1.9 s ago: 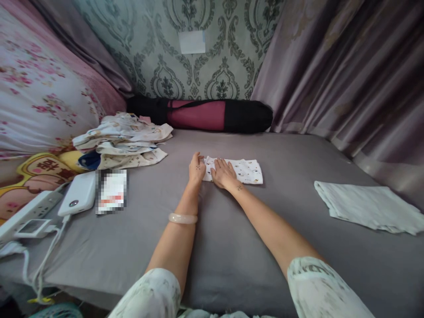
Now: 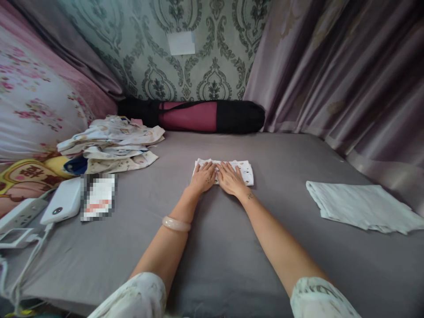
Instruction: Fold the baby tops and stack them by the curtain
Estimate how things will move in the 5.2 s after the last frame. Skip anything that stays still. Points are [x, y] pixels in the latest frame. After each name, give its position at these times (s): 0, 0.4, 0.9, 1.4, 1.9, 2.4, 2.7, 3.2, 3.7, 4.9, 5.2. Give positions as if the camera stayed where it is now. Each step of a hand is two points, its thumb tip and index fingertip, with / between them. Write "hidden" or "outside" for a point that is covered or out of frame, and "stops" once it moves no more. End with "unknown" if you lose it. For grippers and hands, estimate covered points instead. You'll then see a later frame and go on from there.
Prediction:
white baby top with small dots: [223, 173] [222, 172] [222, 172] [221, 172] [221, 173] [220, 173] [220, 173] [223, 171] [227, 159] [224, 174] [223, 174]
left hand: [216, 172]/[218, 165] [215, 168]/[215, 161] [214, 169]/[212, 162] [210, 169]/[206, 162] [204, 165]/[206, 165] [202, 166]/[204, 163] [201, 166]/[205, 164] [204, 161]/[206, 158] [202, 146]/[203, 145] [214, 168]/[219, 161] [220, 171]/[222, 162]
right hand: [218, 173]/[217, 165] [225, 169]/[224, 161] [225, 170]/[225, 163] [234, 169]/[239, 162] [241, 167]/[237, 165] [246, 167]/[240, 164] [245, 169]/[240, 165] [247, 165]/[244, 161] [258, 153]/[252, 145] [235, 167]/[230, 160] [224, 171]/[223, 161]

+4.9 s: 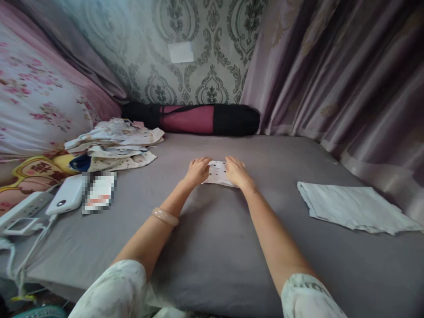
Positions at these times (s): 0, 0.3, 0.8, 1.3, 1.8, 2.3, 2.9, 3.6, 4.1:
left hand: [207, 167]/[213, 161] [213, 170]/[216, 162] [215, 171]/[216, 163] [217, 172]/[215, 163] [213, 169]/[211, 161] [209, 168]/[207, 162] unknown
right hand: [228, 166]/[224, 160] [217, 170]/[217, 161] [217, 174]/[216, 164] [221, 172]/[222, 164] [227, 169]/[229, 161] [228, 170]/[232, 163] [231, 174]/[235, 166] unknown

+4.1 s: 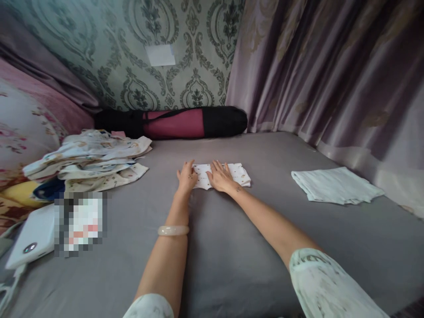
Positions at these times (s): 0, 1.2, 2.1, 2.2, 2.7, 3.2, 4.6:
left hand: [192, 170]/[195, 160] [183, 167]/[185, 160] [202, 165]/[204, 160] [207, 168]/[209, 162] [213, 173]/[213, 166] [215, 172]/[216, 166] [206, 168]/[201, 163]
right hand: [208, 172]/[210, 163] [193, 172]/[197, 163] [213, 170]/[213, 161] [216, 172]/[215, 163] [218, 173]/[215, 165] [220, 172]/[218, 164] [231, 169]/[233, 161]

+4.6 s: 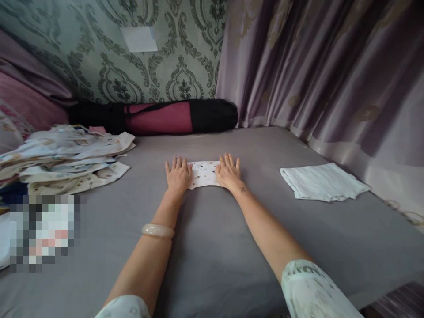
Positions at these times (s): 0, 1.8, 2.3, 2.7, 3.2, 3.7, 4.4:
white baby top with small dots: [204, 173] [198, 171] [240, 167] [288, 172] [304, 177] [300, 179] [290, 174]
left hand: [191, 166]/[187, 160] [183, 171]/[177, 173] [238, 166]/[233, 170] [292, 172]/[285, 174] [313, 176]/[306, 179] [304, 181]/[297, 186] [288, 187]/[283, 186]
right hand: [218, 166]/[221, 157] [233, 171]/[231, 169] [282, 167]/[283, 168] [339, 171]/[347, 173] [369, 171]/[368, 166] [365, 171]/[359, 169] [333, 168]/[330, 166]

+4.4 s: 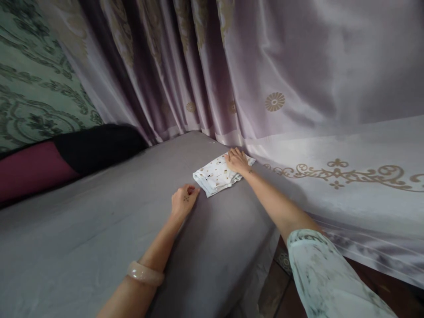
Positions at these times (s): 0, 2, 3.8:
left hand: [197, 190]/[195, 190] outside unknown

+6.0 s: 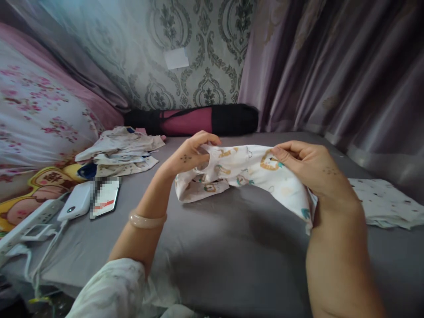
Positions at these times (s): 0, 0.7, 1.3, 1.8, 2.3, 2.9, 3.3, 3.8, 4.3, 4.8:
white lion-print baby top: [244, 168] [239, 187] [233, 184] [229, 183] [231, 181] [216, 165] [205, 164] [218, 129] [214, 136] [216, 139]
left hand: [213, 154]/[220, 145] [236, 171]/[236, 177] [220, 158]/[219, 166] [209, 180]/[205, 175] [205, 167]/[202, 168] [173, 140]/[175, 142] [168, 126]/[163, 126] [168, 91]/[167, 98] [179, 100]/[178, 104] [172, 104]/[176, 107]
right hand: [271, 150]/[268, 153] [257, 171]/[254, 172] [241, 171]/[247, 178] [243, 168]/[252, 176] [252, 174]/[253, 173] [250, 157]/[254, 155] [251, 133]/[258, 134] [263, 94]/[265, 98] [263, 97]/[268, 101] [256, 101]/[260, 108]

